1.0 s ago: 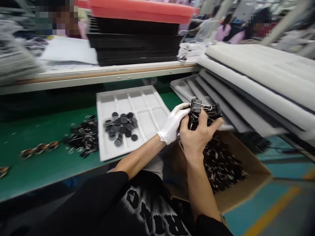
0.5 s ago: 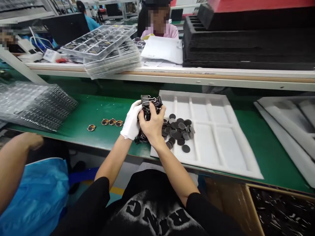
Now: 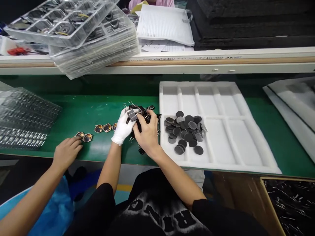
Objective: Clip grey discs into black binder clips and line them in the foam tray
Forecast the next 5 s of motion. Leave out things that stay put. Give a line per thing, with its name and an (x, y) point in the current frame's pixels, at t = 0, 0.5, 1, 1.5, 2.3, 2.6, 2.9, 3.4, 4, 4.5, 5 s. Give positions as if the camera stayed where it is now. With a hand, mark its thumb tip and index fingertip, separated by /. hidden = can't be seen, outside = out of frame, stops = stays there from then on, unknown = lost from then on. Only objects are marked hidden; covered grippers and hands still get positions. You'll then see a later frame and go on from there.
bunch of black binder clips: (137, 115) (144, 118) (149, 131) stops
gold watch case: (116, 127) (116, 127) (116, 127) (116, 127) (116, 127) (116, 127) (116, 127) (113, 126) (112, 111) (209, 120) (200, 114)
grey disc: hidden hidden hidden hidden hidden hidden hidden hidden hidden (181, 113) (196, 114)
left hand: (135, 118)/(137, 111) (138, 122)/(135, 107) (134, 119)/(132, 110) (145, 102)/(143, 103) (115, 124)/(118, 117) (116, 136)/(117, 126) (112, 132)/(112, 130) (115, 130)/(115, 123) (120, 115)/(110, 110) (184, 112)/(182, 107) (193, 114)/(192, 113)
right hand: (138, 123)/(136, 115) (144, 130)/(149, 118) (141, 148)/(144, 130) (148, 156)/(146, 142) (152, 156)/(150, 142) (152, 156)/(150, 143) (152, 155)/(150, 144) (153, 156)/(150, 145) (176, 156)/(170, 143) (215, 116)/(208, 116) (202, 109)/(198, 109)

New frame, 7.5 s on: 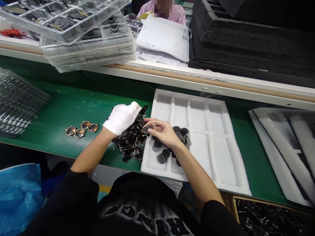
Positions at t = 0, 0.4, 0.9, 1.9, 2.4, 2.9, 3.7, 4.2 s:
gold watch case: (149, 128) (160, 128) (168, 125) (187, 118) (167, 127) (163, 129) (168, 133) (170, 128)
grey disc: (149, 130) (160, 128) (168, 125) (188, 117) (167, 125) (163, 132) (169, 135) hidden
black binder clip: (144, 109) (155, 119) (162, 118) (181, 118) (169, 133) (172, 131) (175, 133) (179, 130)
black binder clip: hidden hidden hidden hidden (156, 111) (162, 122) (164, 129) (163, 126)
left hand: (140, 108)/(137, 110) (149, 116)/(140, 126) (158, 124)/(144, 125) (149, 111)/(140, 119) (154, 109)/(149, 115) (156, 122)/(145, 122) (159, 131)/(145, 130) (159, 124)/(154, 128)
right hand: (148, 130)/(147, 126) (159, 128)/(158, 122) (168, 125)/(166, 120) (184, 115)/(183, 113) (162, 127)/(162, 123) (158, 134)/(159, 128) (166, 138)/(163, 132) (169, 128)/(165, 118)

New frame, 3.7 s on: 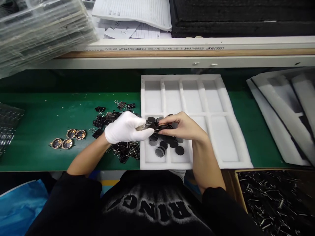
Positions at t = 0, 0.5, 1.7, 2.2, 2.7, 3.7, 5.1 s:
gold watch case: (160, 127) (162, 121) (176, 112) (153, 74) (151, 78) (155, 84) (155, 84)
grey disc: (161, 129) hidden (174, 114) (151, 73) hidden hidden hidden
black binder clip: (168, 127) (170, 122) (182, 111) (160, 77) (158, 78) (159, 84) (159, 84)
black binder clip: (153, 126) (153, 121) (170, 110) hidden hidden (151, 83) (151, 83)
grey disc: hidden hidden hidden hidden hidden (180, 119) (187, 115)
left hand: (149, 128)/(133, 130) (148, 119)/(144, 124) (178, 113)/(169, 115) (156, 79)/(153, 76) (152, 81)/(148, 71) (83, 131)/(82, 121) (61, 118)/(69, 111)
right hand: (159, 133)/(154, 127) (160, 121)/(154, 111) (179, 112)/(171, 110) (187, 102)/(187, 94) (182, 106)/(176, 105) (181, 120)/(179, 116) (189, 110)/(186, 107)

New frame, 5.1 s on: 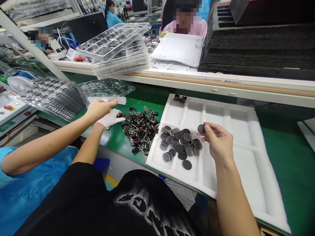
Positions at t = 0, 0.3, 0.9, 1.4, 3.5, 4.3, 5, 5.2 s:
grey disc: (202, 129) (203, 128) (198, 131) (202, 132) (185, 168) (186, 147) (193, 126) (198, 128)
left hand: (113, 104)/(116, 103) (116, 118)/(113, 110) (115, 127)/(114, 123) (122, 132)/(123, 125) unknown
right hand: (204, 124)/(203, 124) (204, 124)/(204, 124) (198, 127)/(199, 126) (205, 129)/(200, 125) (191, 175)/(186, 165) (188, 149)/(187, 142) (196, 124)/(192, 125) (200, 125)/(196, 126)

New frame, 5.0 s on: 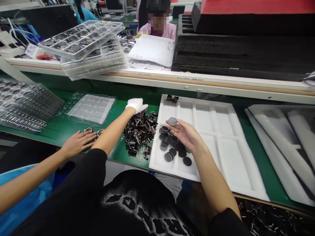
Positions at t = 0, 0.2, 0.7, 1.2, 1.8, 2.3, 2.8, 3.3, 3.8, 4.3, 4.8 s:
grey disc: (172, 121) (176, 122) (176, 127) (173, 131) (157, 129) (167, 127) (168, 128) (169, 130) (174, 132) (178, 128) (180, 128)
gold watch case: hidden hidden hidden (103, 134) (137, 128) (166, 126) (167, 129) (168, 129) (173, 130) (177, 128) (179, 128)
black binder clip: hidden hidden hidden hidden hidden hidden hidden (147, 108) (166, 127) (170, 124) (171, 126)
left hand: (148, 105)/(143, 106) (148, 103)/(142, 106) (122, 104)/(123, 108) (106, 139)/(104, 129) (137, 131)/(137, 123) (168, 130)/(169, 121) (157, 116)/(151, 122) (148, 105)/(142, 110) (165, 133)/(153, 128) (165, 125)/(156, 126) (166, 128)/(156, 128)
right hand: (175, 119)/(172, 120) (178, 120)/(175, 121) (178, 124)/(174, 126) (174, 128)/(170, 130) (159, 132)/(157, 128) (169, 123)/(169, 123) (167, 129)/(166, 127) (168, 131)/(165, 128) (170, 135)/(168, 131) (176, 129)/(175, 126) (178, 128)/(177, 125)

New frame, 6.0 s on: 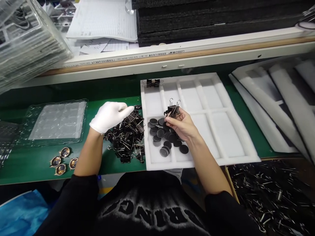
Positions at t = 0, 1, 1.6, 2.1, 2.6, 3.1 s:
grey disc: (170, 120) (164, 126) (166, 116) (165, 115) (162, 112) (158, 90)
gold watch case: (169, 118) (163, 126) (165, 116) (165, 116) (162, 110) (159, 88)
black binder clip: (173, 111) (168, 121) (171, 110) (171, 113) (169, 109) (164, 88)
black binder clip: (134, 111) (158, 121) (158, 119) (159, 119) (155, 109) (154, 89)
left hand: (133, 110)/(118, 116) (155, 127)/(140, 128) (154, 125)/(141, 130) (155, 125)/(143, 129) (158, 105)/(154, 113) (156, 91)/(152, 94)
right hand: (165, 118)/(169, 111) (161, 131)/(164, 124) (165, 114)/(166, 112) (164, 117)/(166, 112) (164, 120)/(171, 98) (173, 107)/(177, 99)

